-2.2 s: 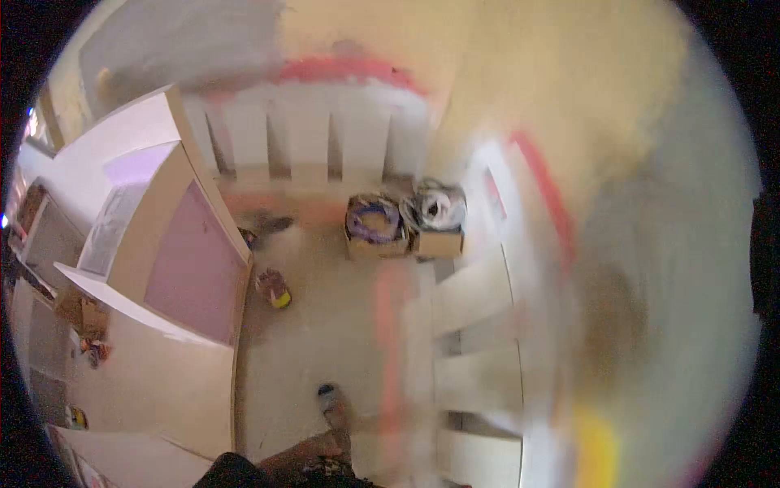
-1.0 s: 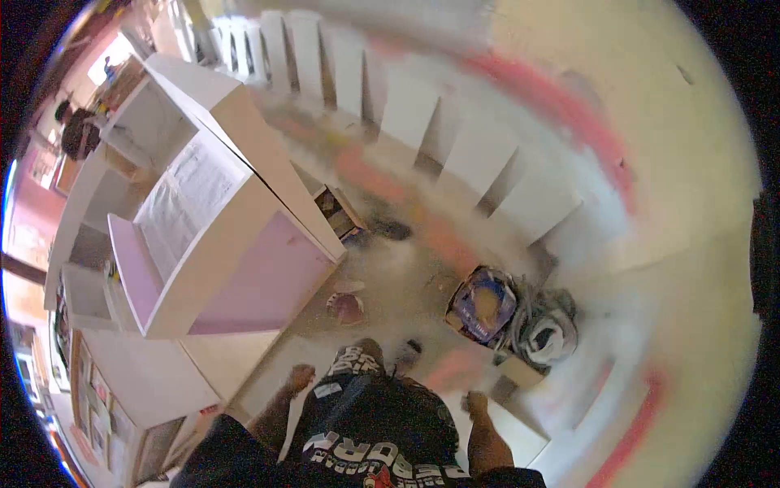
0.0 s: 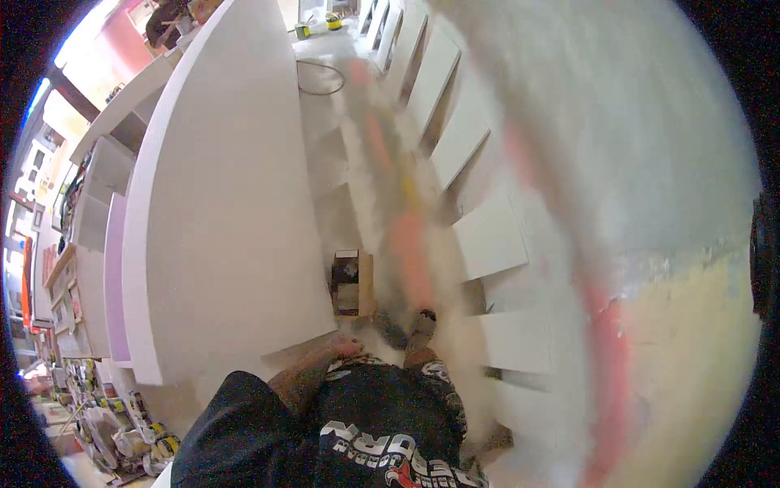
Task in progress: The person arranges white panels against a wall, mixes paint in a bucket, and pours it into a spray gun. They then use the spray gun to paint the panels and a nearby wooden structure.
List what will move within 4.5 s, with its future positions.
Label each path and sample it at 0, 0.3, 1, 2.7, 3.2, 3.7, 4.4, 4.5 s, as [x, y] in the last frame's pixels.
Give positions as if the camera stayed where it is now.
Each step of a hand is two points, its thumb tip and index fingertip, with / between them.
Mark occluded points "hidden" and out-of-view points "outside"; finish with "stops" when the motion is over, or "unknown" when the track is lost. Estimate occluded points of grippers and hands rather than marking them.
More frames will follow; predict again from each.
left hand: [363, 345]/[360, 342] [366, 280]/[362, 285] [338, 138]/[336, 143] [311, 32]/[309, 38] unknown
right hand: [448, 425]/[449, 428] [509, 284]/[507, 287] [404, 30]/[397, 34] outside unknown

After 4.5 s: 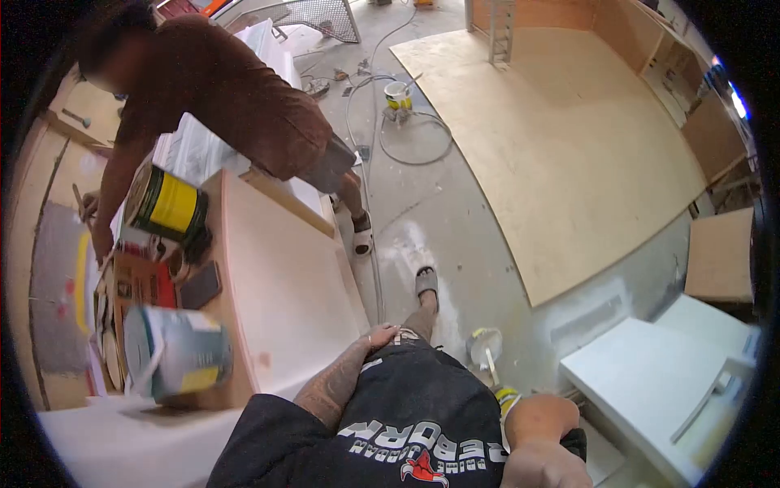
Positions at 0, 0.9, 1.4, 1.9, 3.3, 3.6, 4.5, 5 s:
metal spray gun with cup: [396, 113] [396, 113] [396, 113] [396, 113] [460, 114] [537, 135] hidden hidden
grey air hose: [419, 162] [419, 162] [419, 162] [419, 162] [430, 101] [459, 101] [500, 311] outside
round metal spray cup lid: hidden hidden hidden hidden [441, 87] [537, 96] hidden hidden
left hand: [398, 326]/[396, 328] [426, 165]/[424, 170] [440, 108]/[437, 114] [416, 88]/[416, 89] [462, 71]/[455, 79] [523, 74]/[513, 85] unknown

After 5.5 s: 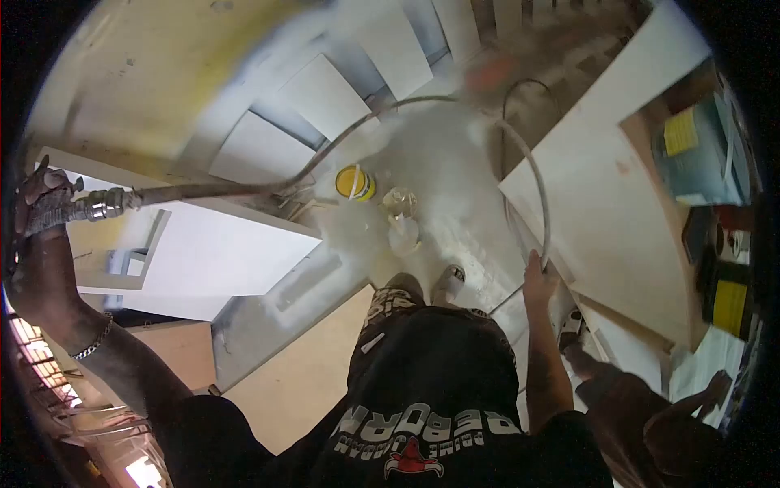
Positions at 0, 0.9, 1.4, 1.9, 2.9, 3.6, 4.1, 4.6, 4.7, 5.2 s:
grey air hose: [396, 104] outside outside [590, 24] outside outside outside outside outside outside
right hand: [535, 251]/[529, 267] [525, 26]/[523, 31] [559, 77]/[560, 89] [539, 60]/[545, 66] [561, 11]/[560, 16] [553, 18]/[554, 24] outside unknown

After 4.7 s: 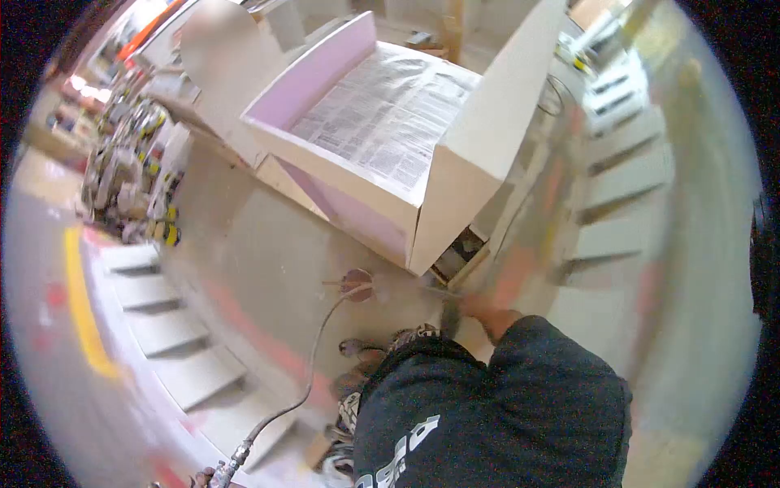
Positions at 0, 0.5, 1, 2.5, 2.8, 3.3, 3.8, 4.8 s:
metal spray gun with cup: [221, 476] [114, 412] [108, 440] [163, 116] [184, 97] [185, 176] [188, 158] [194, 133]
grey air hose: [324, 323] [362, 298] [251, 234] [191, 165] [199, 155] [202, 159] [205, 163] [205, 150]
green and yellow paint can with handled lid: hidden hidden hidden [177, 220] [177, 220] [177, 220] [177, 218] [190, 153]
round metal spray cup lid: hidden hidden [83, 459] [158, 113] [181, 88] [182, 176] [179, 147] hidden
left hand: outside [143, 434]/[126, 385] [135, 444]/[117, 418] [134, 181]/[136, 176] [158, 189]/[162, 190] [168, 185]/[166, 188] [175, 216]/[172, 214] [184, 154]/[183, 155]
right hand: [459, 302]/[458, 296] [482, 388]/[483, 385] [348, 269]/[359, 271] [178, 127]/[171, 122] [189, 124]/[192, 118] [192, 170]/[189, 170] [197, 162]/[199, 162] [201, 140]/[202, 140]

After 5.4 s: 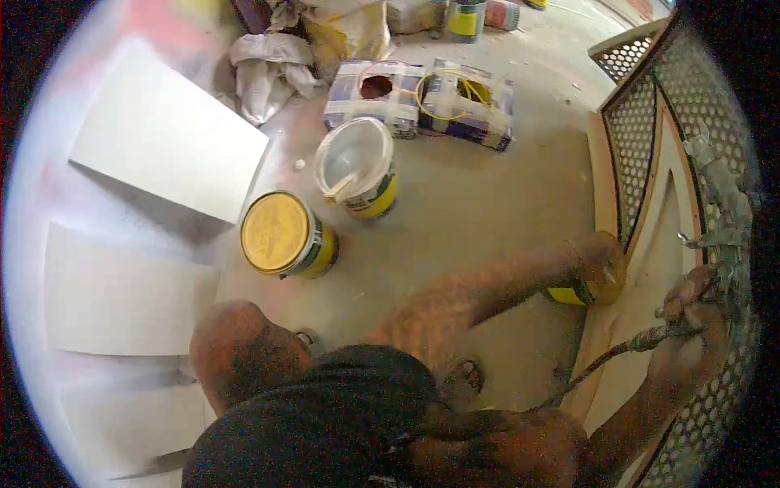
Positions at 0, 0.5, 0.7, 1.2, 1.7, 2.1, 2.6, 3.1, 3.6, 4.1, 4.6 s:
metal spray gun with cup: [719, 226] [705, 232] [709, 230] [706, 241] [729, 297] [603, 195] [349, 265] [347, 257] [415, 263] [412, 268] [415, 278]
grey air hose: [591, 368] [590, 335] [584, 332] [579, 342] [605, 380] [565, 403] [471, 378] [479, 390] [484, 399] [482, 401] [480, 412]
yellow and green paint can with gold lid: [288, 235] [288, 235] [290, 241] [341, 264] [541, 204] [555, 198] stops
wooden stir stick: [340, 188] [340, 188] [340, 188] [340, 188] [340, 188] [340, 188] [340, 188] [340, 188] [340, 188] [340, 188] [349, 127]
round metal spray cup lid: hidden hidden hidden hidden hidden [640, 125] [318, 207] [318, 211] [313, 263] stops
left hand: [599, 280]/[599, 266] [241, 120]/[239, 136] [266, 202]/[286, 204] [347, 235]/[372, 251] [507, 206]/[518, 204] [548, 115]/[562, 113] [306, 235]/[344, 198] [319, 206]/[327, 182] [317, 259]/[328, 254] [327, 204]/[336, 170] [342, 102]/[338, 110]
right hand: [701, 309]/[698, 288] [689, 274]/[687, 244] [698, 297]/[688, 272] [696, 312]/[694, 293] [694, 358]/[706, 335] [593, 288]/[597, 281] [372, 302]/[366, 276] [364, 299]/[361, 276] [422, 312]/[423, 301] [420, 315]/[422, 308] [424, 324]/[425, 309]

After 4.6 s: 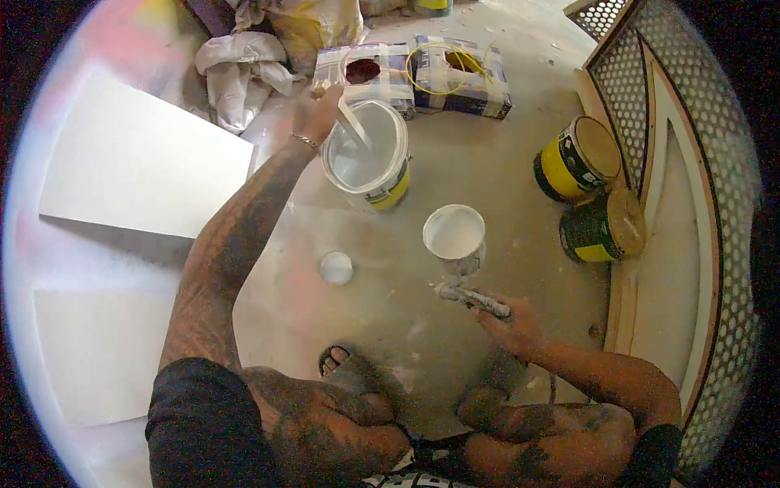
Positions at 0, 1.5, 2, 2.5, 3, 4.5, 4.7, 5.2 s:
metal spray gun with cup: [458, 266] [413, 278] [405, 254] [404, 246] [447, 251] [514, 92] [526, 98] [558, 102]
grey air hose: [552, 388] [549, 376] [534, 358] [535, 366] [536, 374] [542, 280] [548, 287] [554, 281]
open bucket of white paint: [367, 154] [352, 184] [340, 164] [331, 143] [326, 166] [306, 183] stops
wooden stir stick: [347, 116] [311, 153] [287, 139] [265, 117] [280, 144] [263, 165] stops
left hand: [340, 88]/[334, 98] [328, 152]/[312, 157] [311, 130]/[300, 126] [294, 103]/[282, 106] [296, 143]/[284, 155] [274, 160]/[270, 168] stops
right hand: [478, 313]/[475, 297] [444, 322]/[442, 309] [433, 300]/[432, 292] [432, 298]/[429, 280] [466, 306]/[459, 285] [501, 137]/[517, 145] [514, 138]/[530, 144] [539, 133]/[559, 145]

